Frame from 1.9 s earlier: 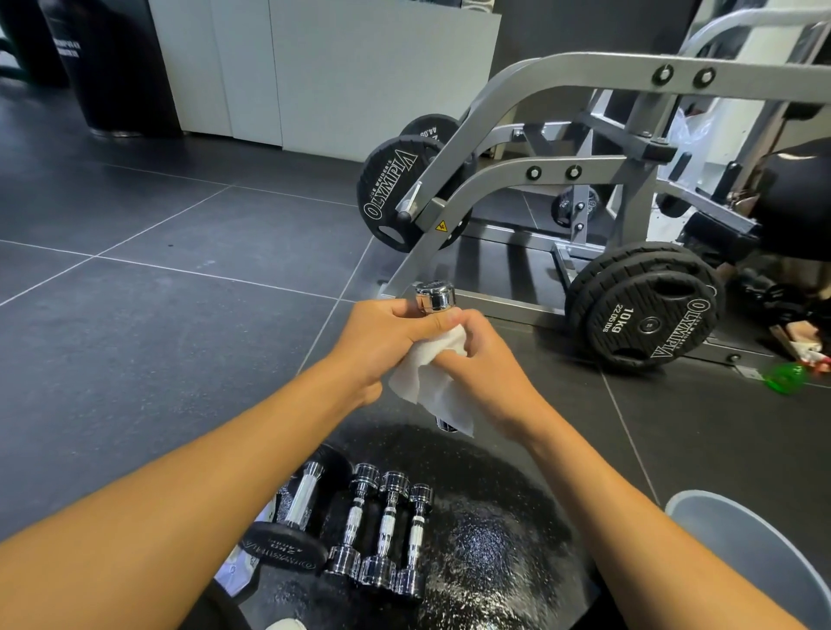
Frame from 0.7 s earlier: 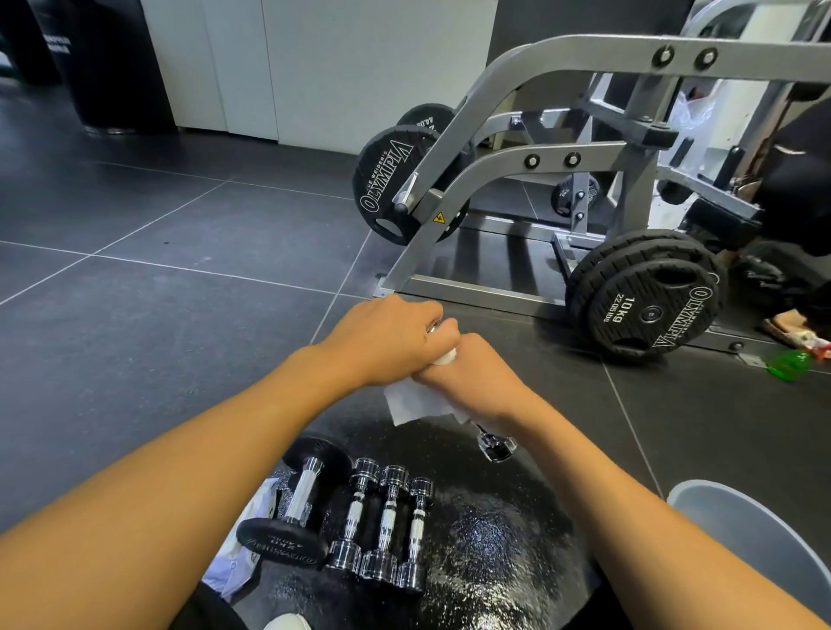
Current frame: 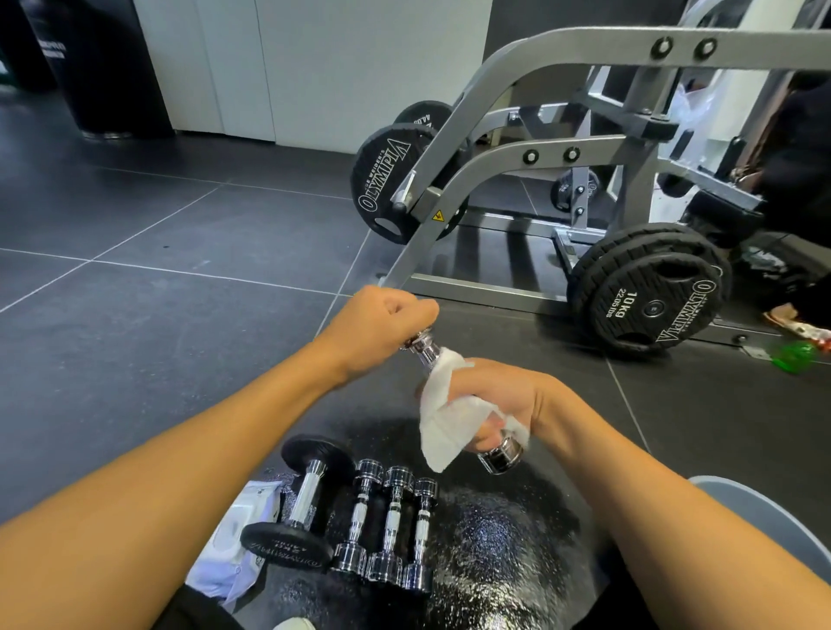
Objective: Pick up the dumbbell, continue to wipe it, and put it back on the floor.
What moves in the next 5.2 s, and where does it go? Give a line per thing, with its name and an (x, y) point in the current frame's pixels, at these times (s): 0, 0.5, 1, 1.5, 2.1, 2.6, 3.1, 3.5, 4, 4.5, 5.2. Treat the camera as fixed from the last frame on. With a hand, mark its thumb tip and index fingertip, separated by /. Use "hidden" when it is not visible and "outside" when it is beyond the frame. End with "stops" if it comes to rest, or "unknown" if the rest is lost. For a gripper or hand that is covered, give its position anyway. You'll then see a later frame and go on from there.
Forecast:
small chrome dumbbell: (454, 390) (424, 334) (429, 331) (463, 323) (484, 322) (498, 338) (489, 325) (503, 328) (509, 331) (509, 336) (499, 337)
white wet wipe: (452, 413) (450, 354) (472, 359) (517, 301) (479, 300) (512, 314) (494, 314) (510, 330) (511, 334) (505, 338) (505, 327)
left hand: (432, 308)/(391, 331) (379, 283)/(366, 315) (374, 276)/(361, 300) (404, 302)/(398, 334) (465, 348)/(453, 355) (469, 354)/(462, 369) (469, 369)/(430, 333) (454, 330)/(454, 353) (479, 349)/(435, 325) (466, 385)/(471, 324) (474, 408)/(456, 326)
right hand: (426, 412)/(444, 419) (440, 371)/(460, 358) (456, 363)/(461, 379) (513, 304)/(501, 300) (475, 297)/(463, 290) (507, 273)/(496, 301) (474, 283)/(477, 299) (507, 283)/(530, 319) (508, 296)/(526, 324) (510, 297)/(529, 324) (476, 307)/(491, 317)

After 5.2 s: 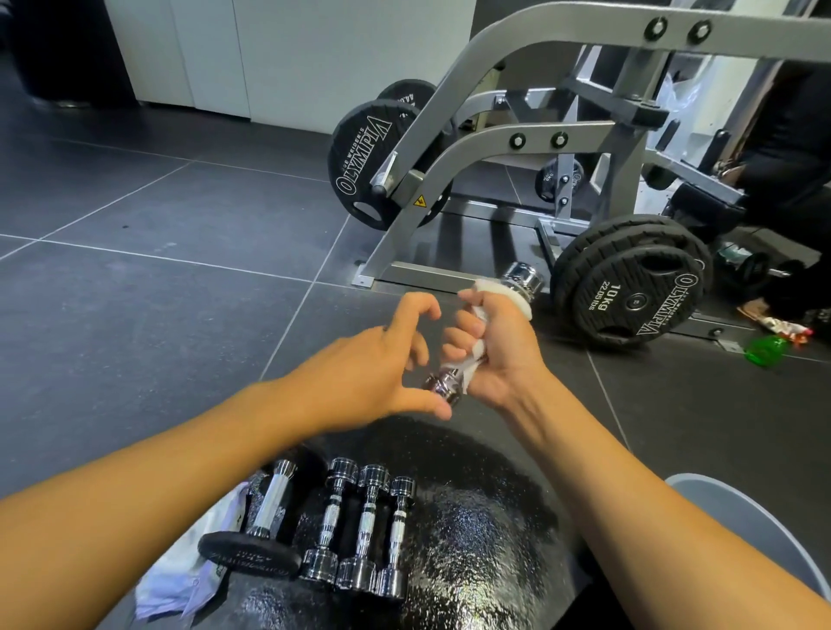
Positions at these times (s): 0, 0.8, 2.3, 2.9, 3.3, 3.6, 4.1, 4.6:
small chrome dumbbell: (483, 334) (426, 374) (420, 392) (414, 362) (411, 350) (401, 345) (390, 337) (393, 318)
white wet wipe: (490, 322) (419, 335) (415, 383) (408, 361) (411, 349) (432, 357) (429, 388) (427, 345)
left hand: (453, 414)/(435, 321) (433, 330)/(396, 328) (402, 295)/(395, 303) (421, 308)/(388, 345) (392, 292)/(390, 301) (367, 282)/(364, 297) (349, 284)/(343, 292) (348, 280)/(344, 287)
right hand: (458, 300)/(475, 311) (381, 360)/(396, 368) (392, 431)/(425, 429) (396, 372)/(417, 365) (406, 381)/(430, 384) (416, 393)/(413, 410) (421, 387)/(425, 322) (447, 312)/(442, 320)

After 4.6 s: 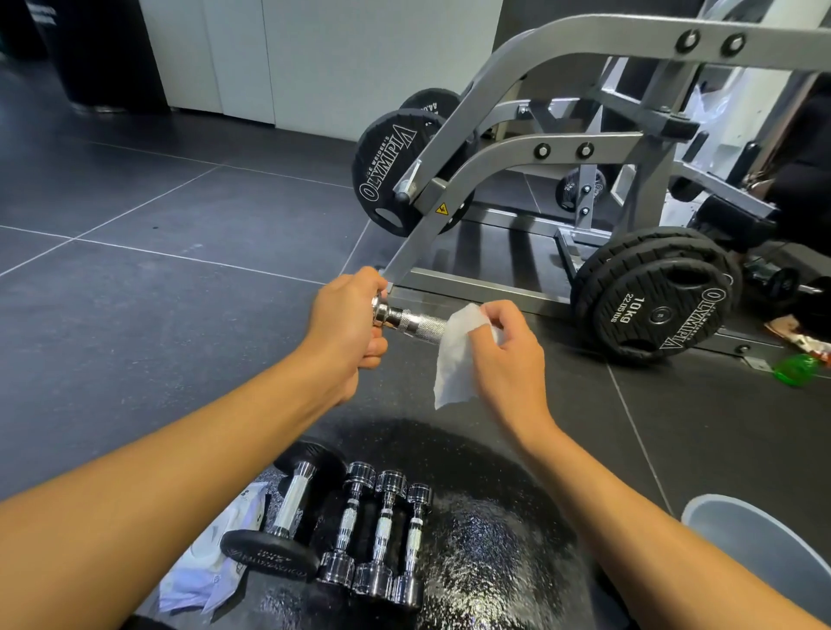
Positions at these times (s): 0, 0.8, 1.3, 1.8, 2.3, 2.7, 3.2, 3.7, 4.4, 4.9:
small chrome dumbbell: (426, 326) (487, 324) (516, 312) (528, 326) (527, 313) (527, 315) (535, 326) (516, 335) (506, 332) (488, 341)
white wet wipe: (458, 353) (546, 292) (512, 312) (544, 318) (525, 323) (531, 319) (551, 322) (529, 334) (519, 326) (492, 319)
left hand: (383, 287)/(379, 295) (440, 323)/(441, 346) (472, 298)/(468, 322) (502, 355)/(476, 316) (447, 297)/(474, 337) (458, 297)/(449, 312) (515, 353)/(460, 306) (489, 409)/(460, 409) (490, 417)/(461, 410) (451, 450)/(443, 379)
right hand: (478, 322)/(474, 329) (564, 258)/(522, 264) (508, 260)/(475, 291) (553, 252)/(554, 287) (530, 249)/(527, 287) (546, 236)/(550, 282) (576, 248)/(569, 296) (517, 260)/(538, 302) (479, 274)/(514, 307) (450, 320)/(471, 319)

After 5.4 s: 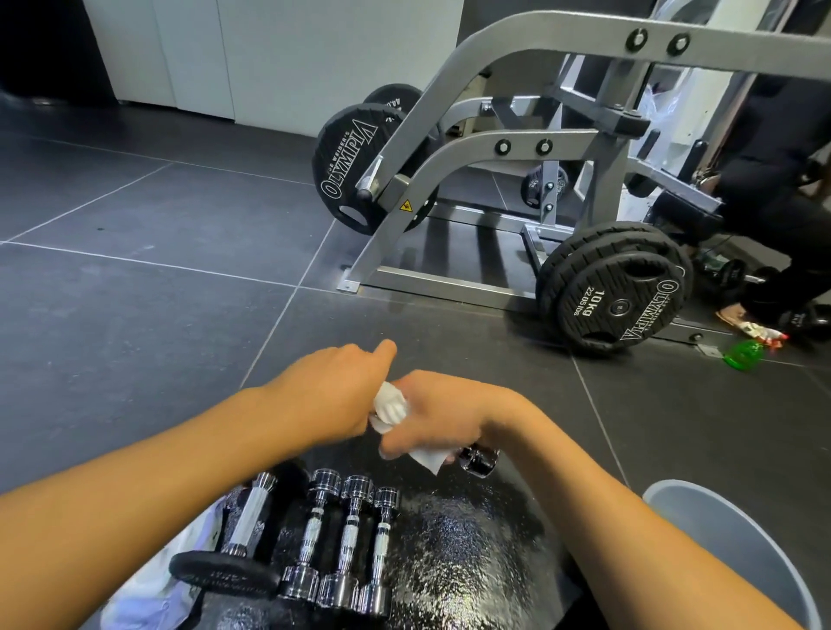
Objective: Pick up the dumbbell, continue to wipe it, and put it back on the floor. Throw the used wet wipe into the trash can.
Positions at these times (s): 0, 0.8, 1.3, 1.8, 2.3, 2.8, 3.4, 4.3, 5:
small chrome dumbbell: (415, 426) (387, 395) (374, 414) (392, 403) (428, 408) (438, 529) (414, 546) (438, 564) (438, 564)
white wet wipe: (400, 418) (412, 390) (383, 402) (430, 390) (468, 420) (503, 434) (485, 441) (518, 405) (604, 413)
left hand: (369, 411)/(381, 363) (365, 430)/(363, 422) (370, 434)/(371, 432) (372, 427)/(378, 419) (408, 437)/(408, 440) (441, 536)/(439, 560) (403, 594)/(389, 566) (506, 417)/(509, 397) (589, 399)/(590, 387)
right hand: (386, 451)/(399, 439) (402, 402)/(419, 385) (360, 446)/(358, 415) (421, 426)/(423, 391) (472, 451)/(488, 466) (502, 457)/(516, 465) (487, 448)/(503, 461) (506, 412)/(510, 397) (594, 420)/(587, 393)

